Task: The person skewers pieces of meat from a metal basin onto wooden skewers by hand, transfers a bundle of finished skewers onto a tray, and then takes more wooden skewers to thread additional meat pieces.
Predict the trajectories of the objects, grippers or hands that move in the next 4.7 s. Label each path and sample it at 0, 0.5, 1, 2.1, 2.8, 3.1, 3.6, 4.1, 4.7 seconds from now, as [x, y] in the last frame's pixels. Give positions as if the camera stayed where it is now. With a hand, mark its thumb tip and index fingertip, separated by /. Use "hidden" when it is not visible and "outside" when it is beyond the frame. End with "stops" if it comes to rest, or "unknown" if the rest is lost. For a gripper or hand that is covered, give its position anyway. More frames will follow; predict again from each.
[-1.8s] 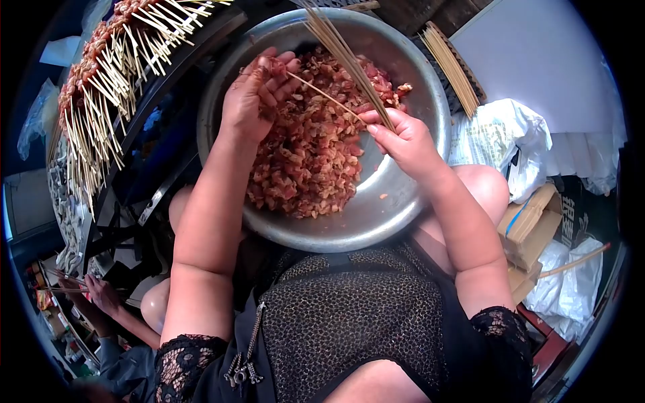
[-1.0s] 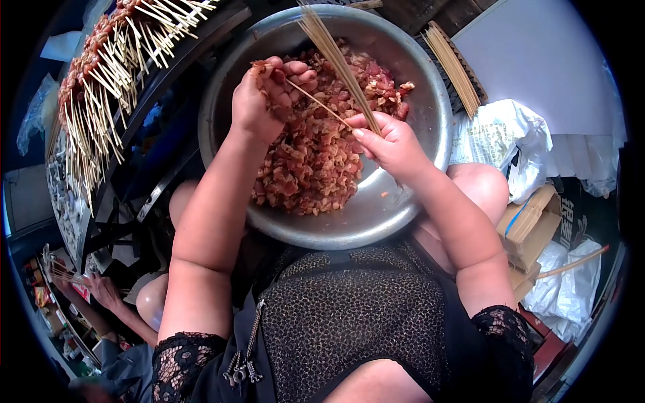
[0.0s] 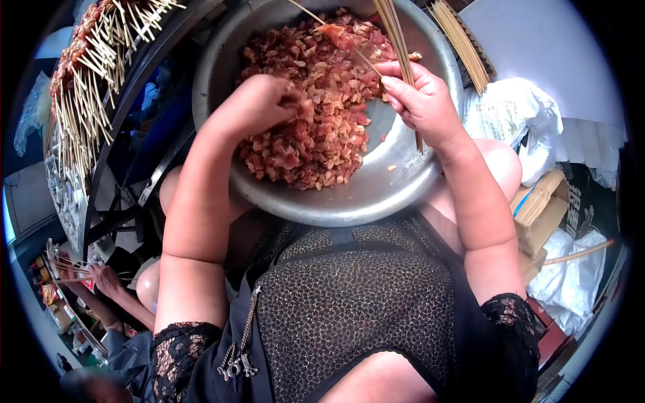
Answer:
bundle of bare wooden skewers: [403, 55] [390, 44] [398, 42] [382, 44] [358, 47] [358, 46] [357, 45] [372, 44] [364, 44]
wooden skewer for meat: [341, 37] [327, 45] [335, 38] [326, 53] [310, 64] [310, 61] [311, 61] [315, 51] [310, 55]
red piece of raw meat: [338, 35] [327, 44] [335, 37] [325, 52] [313, 65] [312, 63] [314, 63] [316, 52] [314, 58]
handful of raw meat pieces: [300, 104] [251, 31] [240, 27] [253, 47] [245, 43] [248, 42] [257, 42] [264, 36] [255, 32]
left hand: [293, 111]/[294, 105] [257, 25]/[272, 25] [234, 15]/[289, 38] [249, 30]/[263, 20] [243, 29]/[246, 13] [244, 29]/[248, 14] [256, 30]/[258, 17] [238, 24]/[272, 19] [239, 28]/[258, 18]
right hand: [390, 82]/[377, 71] [386, 91]/[375, 82] [390, 87]/[379, 75] [386, 91]/[374, 82] [371, 101]/[361, 93] [371, 99]/[360, 91] [368, 99]/[356, 92] [373, 93]/[363, 83] [373, 97]/[362, 88]

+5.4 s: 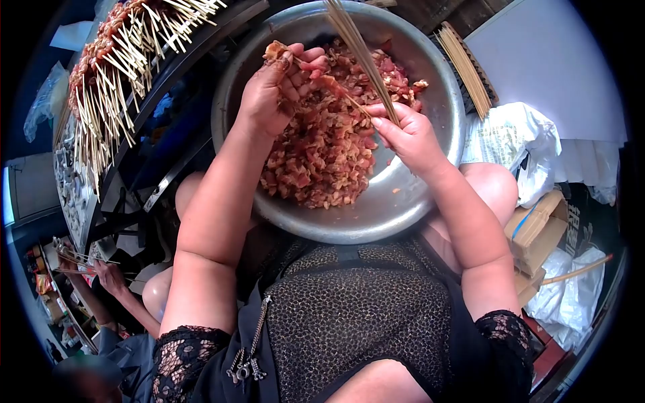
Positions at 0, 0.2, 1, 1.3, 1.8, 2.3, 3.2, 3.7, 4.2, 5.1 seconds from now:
bundle of bare wooden skewers: [372, 73] [370, 71] [376, 75] [367, 75] [368, 76] [359, 82] [363, 82] [405, 84] stops
wooden skewer for meat: [329, 84] [326, 84] [327, 86] [323, 89] [323, 89] [327, 88] [318, 91] [348, 63] stops
red piece of raw meat: [331, 85] [329, 86] [329, 88] [325, 91] [328, 91] [331, 91] [344, 77] [352, 68] stops
handful of raw meat pieces: [280, 54] [279, 56] [277, 56] [274, 61] [277, 59] [280, 63] [304, 82] [334, 48] [339, 49] [340, 49]
left hand: [282, 53]/[300, 48] [272, 46]/[284, 39] [270, 49]/[287, 46] [268, 56]/[284, 49] [272, 57]/[295, 54] [268, 54]/[288, 49] [297, 73]/[308, 75] [303, 75]/[306, 67] [304, 124]/[298, 109] [286, 77]/[291, 67]
right hand: [377, 123]/[368, 113] [376, 124]/[368, 114] [372, 124]/[364, 112] [369, 126]/[359, 117] [366, 124]/[356, 117] [371, 125]/[364, 112] [357, 127]/[349, 118] [388, 103]/[380, 97] [391, 107]/[383, 101] [394, 108]/[386, 100]

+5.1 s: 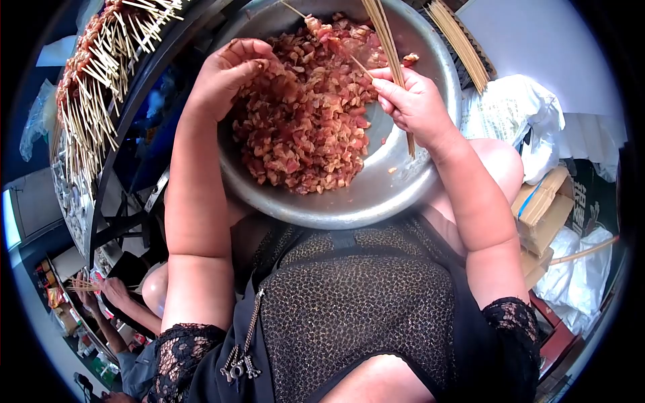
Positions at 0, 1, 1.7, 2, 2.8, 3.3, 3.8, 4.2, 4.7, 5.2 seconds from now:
bundle of bare wooden skewers: [393, 58] [392, 60] [390, 61] [388, 62] [381, 46] [360, 49] [359, 51] [353, 49] [355, 49] [358, 46]
wooden skewer for meat: [330, 37] [328, 39] [328, 41] [326, 42] [321, 41] [306, 62] stops
red piece of raw meat: [335, 42] [333, 44] [334, 46] [332, 47] [331, 49] [319, 69] stops
handful of raw meat pieces: [315, 26] [312, 27] [312, 29] [311, 30] [307, 30] [294, 56] stops
left hand: [261, 61]/[266, 50] [265, 79]/[270, 74] [280, 117]/[285, 102] [283, 126]/[284, 113] [267, 49]/[285, 56] [230, 34]/[250, 21] [233, 33]/[251, 26] [237, 34]/[256, 27] [239, 33]/[253, 22] [225, 33]/[243, 23]
right hand: [379, 82]/[370, 75] [377, 84]/[368, 77] [375, 82]/[364, 76] [371, 82]/[364, 76] [374, 81]/[363, 73] [367, 98]/[357, 92] [370, 99]/[360, 93] [361, 99]/[351, 92] stops

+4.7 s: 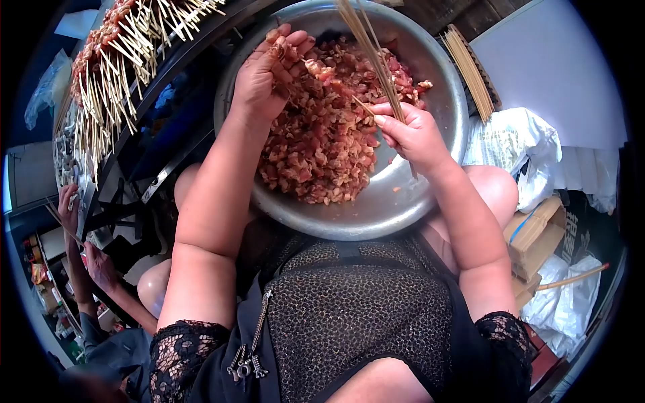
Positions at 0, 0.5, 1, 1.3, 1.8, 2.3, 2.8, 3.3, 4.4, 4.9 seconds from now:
bundle of bare wooden skewers: [382, 73] [385, 71] [379, 74] [374, 78] [378, 84] [336, 91] [407, 91] [483, 87] [425, 82] [417, 86]
wooden skewer for meat: [331, 79] [333, 77] [330, 82] [326, 84] [321, 82] [308, 92] [386, 107] [432, 117] stops
left hand: [275, 39]/[288, 30] [260, 36]/[278, 29] [267, 40]/[283, 33] [265, 42]/[278, 35] [287, 53]/[300, 47] [293, 52]/[312, 58] [294, 70]/[293, 57] [297, 83]/[303, 67] [329, 67]/[328, 48] [289, 71]/[302, 88]
right hand: [380, 119]/[370, 112] [380, 118]/[372, 109] [374, 119]/[366, 109] [370, 123]/[361, 112] [367, 122]/[355, 114] [348, 142]/[340, 132] [438, 132]/[428, 125] [480, 94]/[455, 101] [429, 108]/[419, 110] [420, 117]/[413, 118]

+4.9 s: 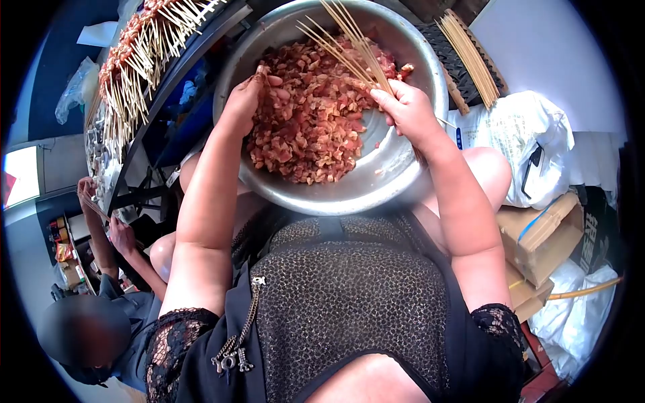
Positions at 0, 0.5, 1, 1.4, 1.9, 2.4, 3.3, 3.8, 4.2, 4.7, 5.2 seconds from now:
bundle of bare wooden skewers: [373, 66] [356, 76] [357, 77] [358, 76] [362, 72] [360, 71] stops
left hand: [262, 69]/[278, 82] [261, 66]/[259, 57] [255, 57]/[253, 51] [260, 56]/[259, 45] [262, 48]/[271, 34] [254, 46]/[279, 36] [272, 49]/[286, 47] [270, 52]/[286, 43] [249, 52]/[265, 44] [255, 52]/[269, 42] [258, 50]/[273, 42]
right hand: [376, 95]/[375, 98] [362, 114]/[362, 116] [362, 112]/[357, 108] [364, 112]/[358, 107] [365, 111]/[358, 105] [360, 106]/[352, 100] [348, 109]/[340, 103] [356, 110]/[349, 105] [354, 114]/[348, 107] [355, 110]/[348, 105] [355, 108]/[347, 102]

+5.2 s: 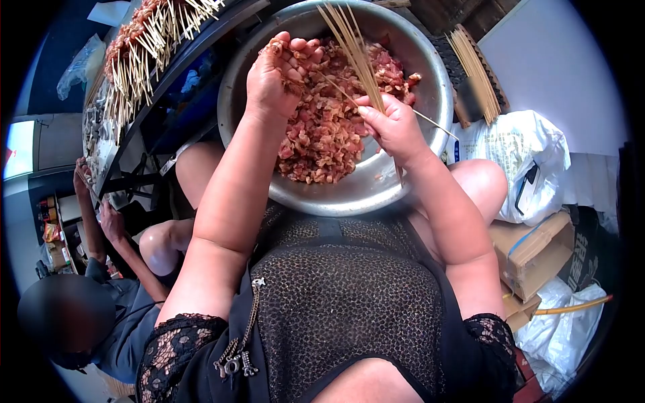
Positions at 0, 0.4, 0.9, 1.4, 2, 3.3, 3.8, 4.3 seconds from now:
bundle of bare wooden skewers: [368, 77] [365, 76] [364, 75] [390, 78] [377, 82] [376, 84] [369, 86] [362, 88]
wooden skewer for meat: [322, 76] [320, 75] [318, 66] [342, 60] [330, 72] [329, 76] [327, 89] [317, 92]
left hand: [274, 42]/[290, 36] [271, 43]/[281, 44] [298, 52]/[306, 55] [287, 81]/[286, 79] [285, 111]/[289, 102] [279, 82]/[286, 64] [263, 59]/[283, 56] [253, 54]/[266, 48]
right hand: [364, 110]/[356, 103] [358, 110]/[351, 102] [355, 103]/[348, 98] [380, 102]/[371, 97] [367, 106]/[361, 101] [370, 113]/[363, 108] [367, 119]/[360, 114] [363, 123]/[356, 118]

